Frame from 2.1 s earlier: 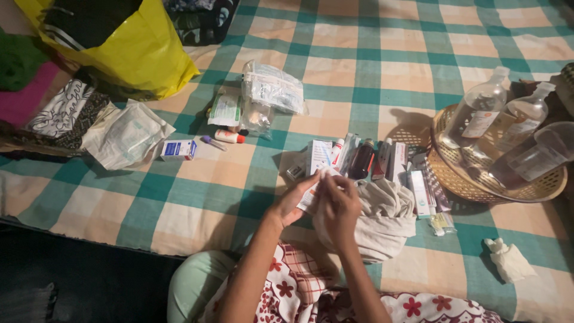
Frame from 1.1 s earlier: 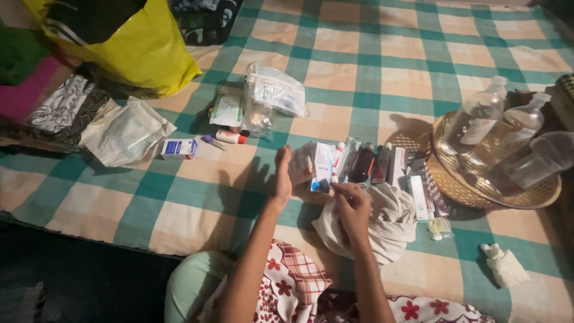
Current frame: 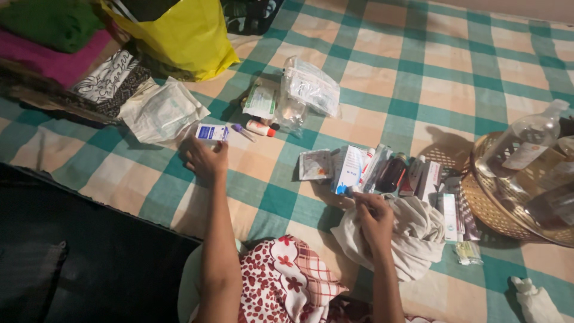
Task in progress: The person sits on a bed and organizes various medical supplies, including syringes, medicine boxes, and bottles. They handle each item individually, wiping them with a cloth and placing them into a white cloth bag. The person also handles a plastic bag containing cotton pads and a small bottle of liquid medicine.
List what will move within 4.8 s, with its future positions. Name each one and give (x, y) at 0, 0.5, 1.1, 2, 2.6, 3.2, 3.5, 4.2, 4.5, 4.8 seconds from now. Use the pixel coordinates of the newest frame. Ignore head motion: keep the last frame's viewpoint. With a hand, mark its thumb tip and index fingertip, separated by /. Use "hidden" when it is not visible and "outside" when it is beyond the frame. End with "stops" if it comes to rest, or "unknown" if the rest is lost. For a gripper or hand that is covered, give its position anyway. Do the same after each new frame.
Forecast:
small blue and white medicine box: (212, 133) (284, 145) (342, 190) (345, 190) (337, 185) (340, 180) (341, 184) (357, 185) (344, 177) (348, 183)
left hand: (225, 143)/(190, 133) (272, 147)/(271, 130) (324, 163)/(342, 175) (326, 166)/(347, 176) (316, 163)/(337, 172) (318, 165)/(344, 171) (315, 165)/(347, 172) (342, 174)/(360, 179) (316, 164)/(346, 170) (331, 165)/(356, 174)
right hand: (360, 204)/(355, 194) (364, 198)/(364, 187) (360, 198)/(367, 184) (336, 204)/(343, 187) (329, 206)/(333, 189) (349, 197)/(355, 184) (343, 201)/(344, 188) (368, 197)/(374, 180) (339, 205)/(337, 190) (374, 195)/(379, 181)

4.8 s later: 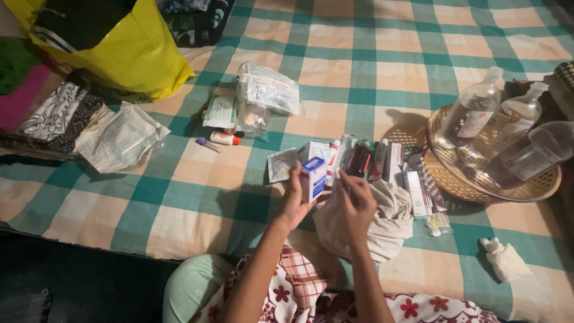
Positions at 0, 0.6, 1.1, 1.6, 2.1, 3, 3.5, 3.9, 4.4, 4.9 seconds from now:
white cloth: (379, 221) (380, 220) (379, 221) (372, 223) (369, 225) (358, 221) (379, 226) (374, 225) (386, 226) (384, 221)
small blue and white medicine box: (313, 179) (313, 177) (292, 158) stops
large clear pouch with white paper backing: (125, 137) (125, 137) (125, 137) (125, 137) (125, 137) (284, 194) (293, 204) (298, 197) (295, 202) (259, 177)
left hand: (295, 163)/(322, 168) (314, 178)/(316, 172) (291, 165)/(287, 158) (177, 159)/(171, 155) (128, 163)/(120, 164) (256, 169)/(245, 151) (269, 181)/(271, 177) (265, 183)/(273, 178) (262, 181)/(274, 177) (218, 177)/(238, 160)
right hand: (340, 185)/(342, 171) (327, 195)/(322, 179) (337, 193)/(331, 180) (338, 194)/(333, 183) (338, 198)/(331, 185) (375, 183)/(375, 172) (308, 199)/(316, 174) (275, 230)/(265, 205) (334, 199)/(331, 177) (277, 247)/(292, 193)

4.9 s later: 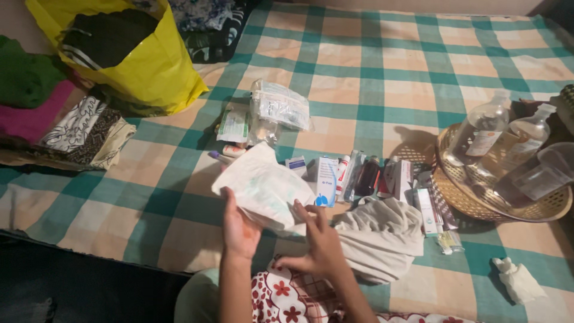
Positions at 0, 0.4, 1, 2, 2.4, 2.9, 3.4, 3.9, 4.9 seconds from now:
white cloth: (379, 239) (379, 239) (379, 239) (379, 239) (379, 239) (390, 237) (398, 214) (409, 228) (401, 250)
large clear pouch with white paper backing: (265, 188) (311, 205) (309, 222) (308, 228) (189, 203) stops
brown medicine bottle with gold cap: hidden hidden hidden hidden hidden hidden hidden (250, 155) (258, 168)
left hand: (225, 189)/(245, 172) (274, 194)/(255, 168) (288, 198)/(276, 195) (292, 202)/(301, 193) (168, 202)/(166, 198) (232, 165)/(227, 153) (261, 158)/(244, 132) (263, 176)/(256, 153) (297, 204)/(301, 196)
right hand: (282, 259)/(297, 205) (347, 208)/(342, 207) (344, 203)/(348, 195) (344, 202)/(340, 196) (322, 217)/(327, 218) (346, 228)/(346, 216) (348, 223)/(347, 212) (349, 225)/(347, 213) (310, 232)/(308, 205)

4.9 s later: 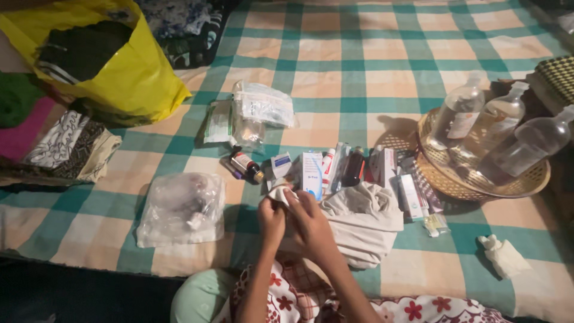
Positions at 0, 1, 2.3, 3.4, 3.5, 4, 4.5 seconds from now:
small white bottle with red cap: hidden (272, 199) (287, 195) (296, 200) (287, 194) (273, 195) (273, 195)
left hand: (285, 197)/(288, 189) (262, 184)/(265, 173) (279, 191)/(277, 176) (298, 208)/(283, 177) (290, 202)/(277, 173) (232, 160)/(234, 151) (225, 143)/(231, 140)
right hand: (298, 222)/(293, 196) (309, 198)/(303, 216) (292, 207)/(288, 215) (301, 209)/(300, 200) (299, 210)/(298, 203) (321, 194)/(319, 195) (322, 191)/(318, 193)

